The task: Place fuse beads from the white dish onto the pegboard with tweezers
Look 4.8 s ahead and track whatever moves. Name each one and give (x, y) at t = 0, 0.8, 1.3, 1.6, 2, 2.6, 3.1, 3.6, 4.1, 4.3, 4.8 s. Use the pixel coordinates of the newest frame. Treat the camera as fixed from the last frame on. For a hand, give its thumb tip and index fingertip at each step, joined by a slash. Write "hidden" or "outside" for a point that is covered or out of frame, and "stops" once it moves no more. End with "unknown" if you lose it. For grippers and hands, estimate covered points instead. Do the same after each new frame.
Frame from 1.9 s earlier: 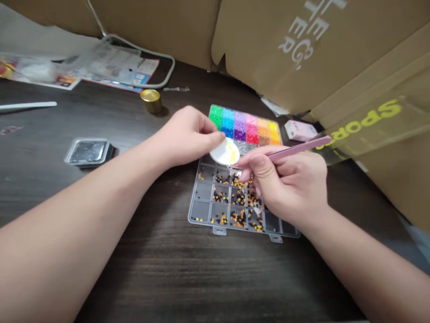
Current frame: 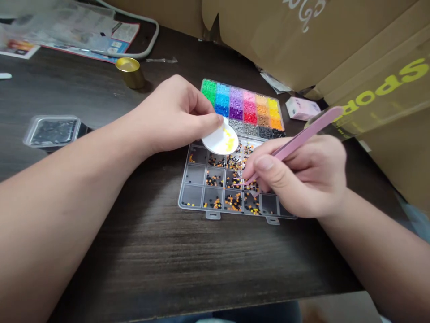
small white dish with yellow beads: hidden hidden hidden hidden (219, 142) (225, 149) (225, 148) (231, 153) (223, 139) (225, 142) (227, 144)
pink tweezers: (291, 146) (336, 159) (309, 164) (308, 164) (298, 165) (292, 163) (293, 162) (358, 143) (293, 152) (281, 154) (277, 154)
right hand: (243, 159)/(260, 195) (287, 154)/(276, 188) (268, 171)/(269, 199) (269, 168)/(271, 196) (260, 168)/(262, 195) (256, 166)/(260, 195) (256, 165)/(261, 195) (285, 144)/(276, 177) (253, 153)/(265, 189) (247, 156)/(258, 190) (243, 157)/(249, 187)

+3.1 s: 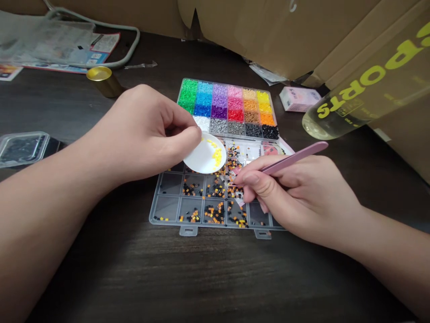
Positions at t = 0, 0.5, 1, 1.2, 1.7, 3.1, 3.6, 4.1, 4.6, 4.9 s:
small white dish with yellow beads: (205, 153) (211, 158) (203, 142) (205, 145) (207, 148) (205, 142) (206, 142) (205, 140) (207, 145) (197, 142)
pink tweezers: (279, 164) (353, 138) (275, 154) (263, 156) (259, 156) (264, 146) (263, 145) (260, 144) (317, 120) (265, 142)
left hand: (198, 133)/(189, 153) (202, 139)/(191, 159) (186, 127)/(177, 146) (188, 128)/(173, 148) (189, 133)/(170, 148) (186, 127)/(178, 143) (188, 126)/(165, 141) (188, 125)/(164, 141) (189, 129)/(173, 148) (180, 125)/(163, 143)
right hand: (236, 170)/(247, 204) (261, 145)/(256, 185) (228, 158)/(248, 198) (223, 161)/(242, 199) (220, 162)/(232, 196) (227, 154)/(240, 187) (226, 152)/(236, 185) (225, 152)/(234, 185) (253, 115)/(248, 174) (219, 141)/(237, 188)

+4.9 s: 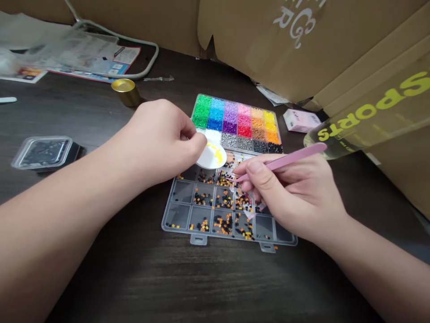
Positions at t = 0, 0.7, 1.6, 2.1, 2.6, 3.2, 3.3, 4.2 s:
small white dish with yellow beads: (210, 154) (210, 150) (210, 151) (210, 152) (210, 153) (207, 146) (206, 146) (214, 157)
pink tweezers: (279, 162) (266, 164) (279, 164) (275, 166) (273, 162) (274, 161) (266, 164) (306, 149)
left hand: (195, 137)/(180, 154) (193, 129)/(191, 148) (193, 133)/(192, 151) (196, 132)/(191, 150) (194, 132)/(193, 149) (192, 126)/(187, 143) (190, 125)/(184, 142) (205, 138)/(203, 153)
right hand: (239, 159)/(249, 201) (229, 168)/(249, 202) (241, 168)/(258, 204) (238, 170)/(251, 201) (236, 167)/(246, 197) (233, 166)/(241, 193) (228, 169)/(240, 197) (250, 150)/(242, 173)

